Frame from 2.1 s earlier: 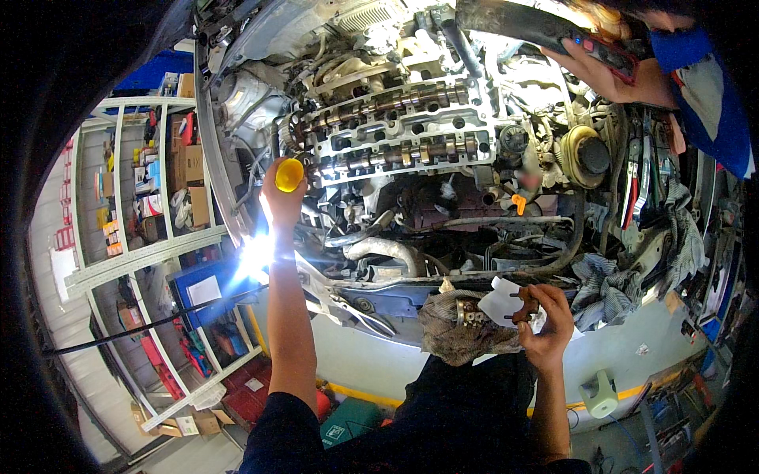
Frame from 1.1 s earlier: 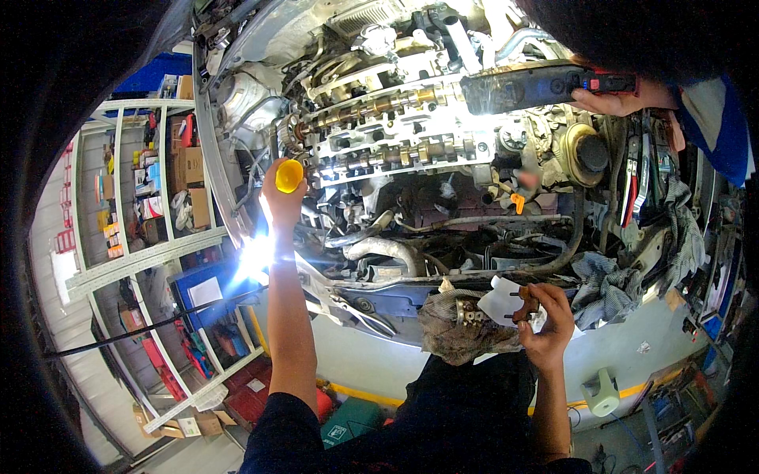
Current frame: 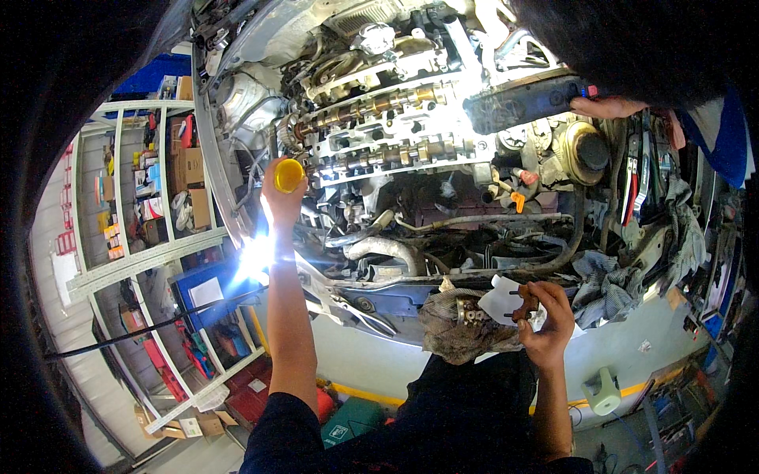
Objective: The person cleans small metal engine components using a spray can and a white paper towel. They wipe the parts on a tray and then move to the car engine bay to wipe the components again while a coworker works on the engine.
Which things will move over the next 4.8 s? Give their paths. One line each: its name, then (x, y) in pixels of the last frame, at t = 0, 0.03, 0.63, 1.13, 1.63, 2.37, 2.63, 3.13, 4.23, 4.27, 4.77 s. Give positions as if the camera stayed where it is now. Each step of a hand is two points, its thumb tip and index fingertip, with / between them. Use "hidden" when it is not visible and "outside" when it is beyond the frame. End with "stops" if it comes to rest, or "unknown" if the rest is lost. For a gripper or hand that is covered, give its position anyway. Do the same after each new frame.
yellow plastic cup: (288, 175) (289, 175) (287, 179) (310, 167) (522, 173) (668, 164) (669, 164) stops
white paper towel: (500, 300) (500, 300) (500, 300) (500, 300) (500, 300) (500, 300) (500, 300) (526, 303) (521, 316) stops
small metal camshaft cap: (524, 303) (524, 303) (527, 306) (531, 313) (567, 325) (628, 339) (634, 338) (604, 247) (474, 141) stops
left hand: (303, 179)/(285, 159) (304, 179)/(286, 159) (299, 175)/(279, 160) (327, 169)/(304, 147) (523, 189)/(522, 139) (660, 177)/(668, 144) (665, 185)/(662, 130) (513, 299)/(497, 268) (386, 310)/(369, 290) (387, 310)/(370, 290) (424, 333)/(404, 310)
right hand: (515, 320)/(530, 286) (515, 320)/(530, 286) (519, 322)/(534, 288) (522, 329)/(538, 297) (558, 341)/(580, 309) (618, 351)/(637, 328) (623, 348)/(643, 327) (597, 267)/(614, 222) (480, 157)/(465, 121) (479, 157)/(464, 121) (472, 154)/(462, 115)

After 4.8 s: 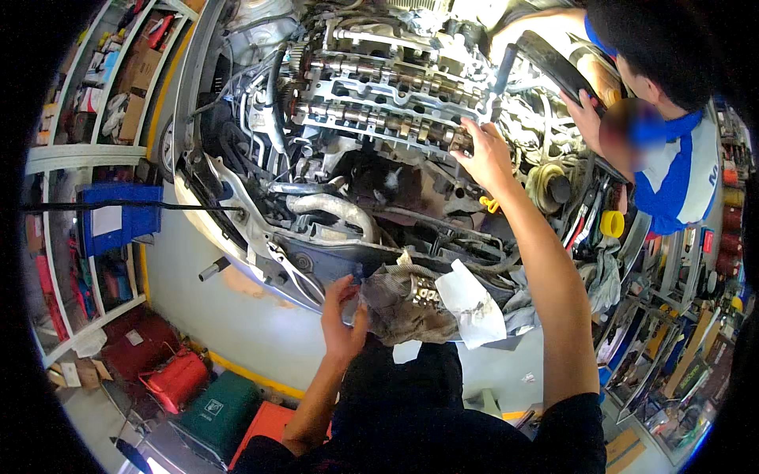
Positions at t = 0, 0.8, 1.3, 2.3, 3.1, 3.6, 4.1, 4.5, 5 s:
white paper towel: (471, 305) (459, 307) (482, 303) (501, 294) stops
small metal camshaft cap: hidden hidden (433, 292) (447, 307) (444, 305) (442, 304) (424, 133) stops
left hand: (361, 307)/(348, 278) (373, 305)/(367, 283) (368, 308)/(366, 288) (399, 296)/(403, 276) (489, 281)/(474, 236) (421, 244)/(399, 209) (351, 257)/(341, 231) (343, 250)/(332, 227) (343, 252)/(333, 228)
right hand: (454, 153)/(463, 119) (475, 303)/(486, 281) (484, 318)/(497, 300) (443, 322)/(455, 294) (434, 335)/(453, 293) (432, 317)/(441, 276) (421, 145)/(427, 118) stops

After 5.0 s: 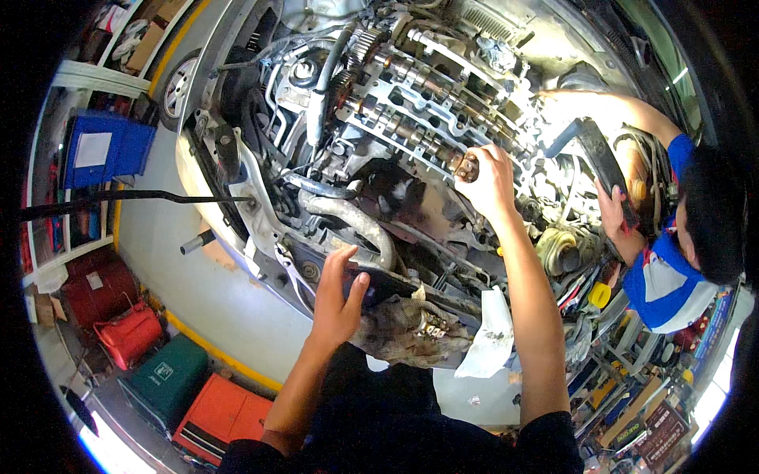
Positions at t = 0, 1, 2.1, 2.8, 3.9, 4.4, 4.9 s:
small metal camshaft cap: (440, 331) (430, 329) (472, 323) (430, 147) stops
left hand: (363, 277)/(357, 249) (410, 337)/(424, 317) (422, 338)/(433, 315) (426, 341)/(441, 320) stops
right hand: (460, 178)/(470, 154) (426, 341)/(441, 316) (457, 329)/(479, 303) (424, 153)/(432, 128) stops

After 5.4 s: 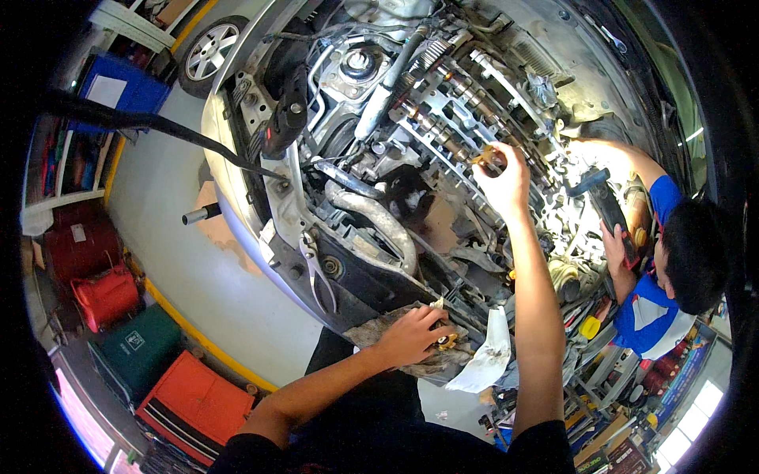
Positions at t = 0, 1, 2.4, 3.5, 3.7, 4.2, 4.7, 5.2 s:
small metal camshaft cap: (489, 160) (492, 166) (480, 162) (473, 161) stops
small metal camshaft cap: (447, 342) (447, 342) (447, 342) (447, 342) (447, 342) (445, 341) (476, 343) (481, 183)
left hand: (436, 350)/(453, 330) (437, 350)/(455, 330) (437, 351)/(457, 331) (431, 347)/(452, 322) (422, 344)/(447, 319) (411, 342)/(434, 317) (413, 341)/(435, 316) (422, 347)/(441, 323)
right hand: (475, 165)/(492, 144) (484, 184)/(493, 153) (470, 171)/(484, 148) (478, 287)/(497, 265) (447, 351)/(460, 335) (427, 348)/(449, 330) (458, 352)/(478, 330) (461, 198)/(481, 173)

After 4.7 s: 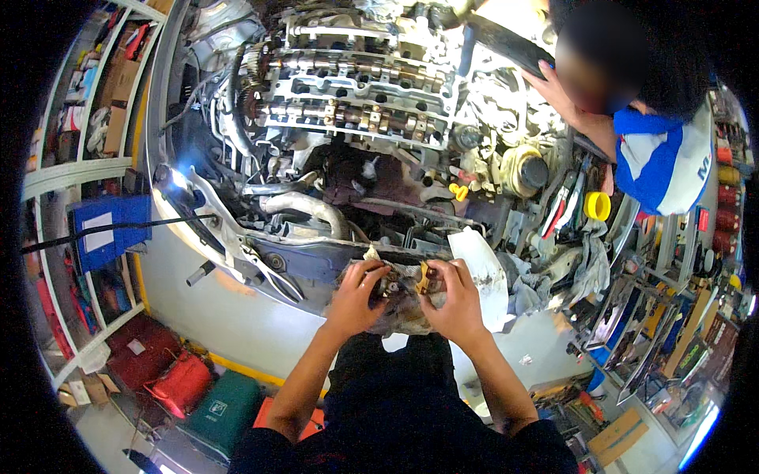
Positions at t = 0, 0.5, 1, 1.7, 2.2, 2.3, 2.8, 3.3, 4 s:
small metal camshaft cap: (425, 280) (320, 131) (303, 110) (301, 108) (289, 110) (289, 110) (289, 110) (289, 110) hidden
large grooved metal camshaft cap: (390, 286) (390, 286) (390, 286) (390, 286) (390, 286) (390, 286) (396, 292) (446, 312) (559, 344)
left hand: (384, 301)/(388, 268) (397, 304)/(400, 273) (401, 304)/(403, 273) (397, 303)/(399, 271) (384, 301)/(391, 267) (379, 301)/(387, 268) (366, 301)/(363, 276) (397, 313)/(396, 296) (470, 327)/(454, 319)
right hand: (425, 296)/(431, 265) (326, 151)/(325, 121) (306, 118)/(307, 98) (301, 119)/(307, 97) (405, 272)/(409, 245) (407, 297)/(412, 270) (393, 303)/(399, 274) (440, 323)/(456, 296) (570, 344)/(551, 319)

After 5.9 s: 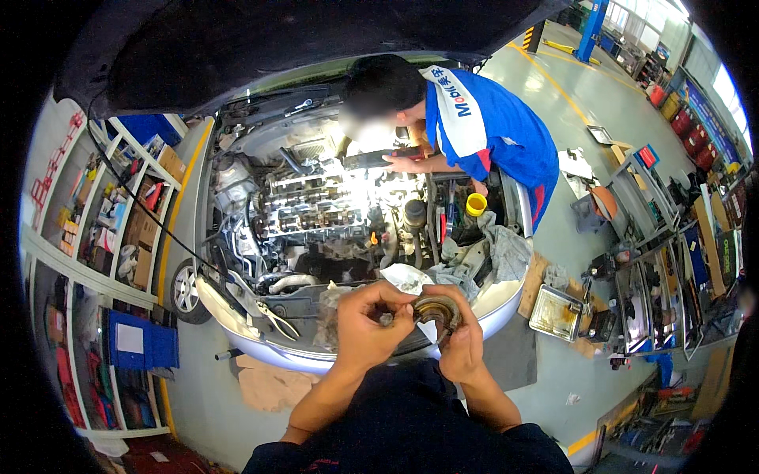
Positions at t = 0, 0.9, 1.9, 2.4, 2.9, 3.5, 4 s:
large grooved metal camshaft cap: (434, 312) (467, 314) (470, 309) (472, 305) (431, 320) (402, 318) (433, 317)
left hand: (411, 307)/(410, 301) (438, 308)/(441, 304) (448, 300)/(444, 301) (448, 300)/(446, 299) (450, 326)/(448, 310) (429, 311)/(419, 310) (423, 312)/(426, 301)
right hand: (465, 326)/(429, 286) (508, 328)/(456, 289) (506, 313)/(455, 282) (506, 303)/(454, 282) (467, 306)/(434, 293) (434, 307)/(407, 307) (445, 306)/(412, 296)

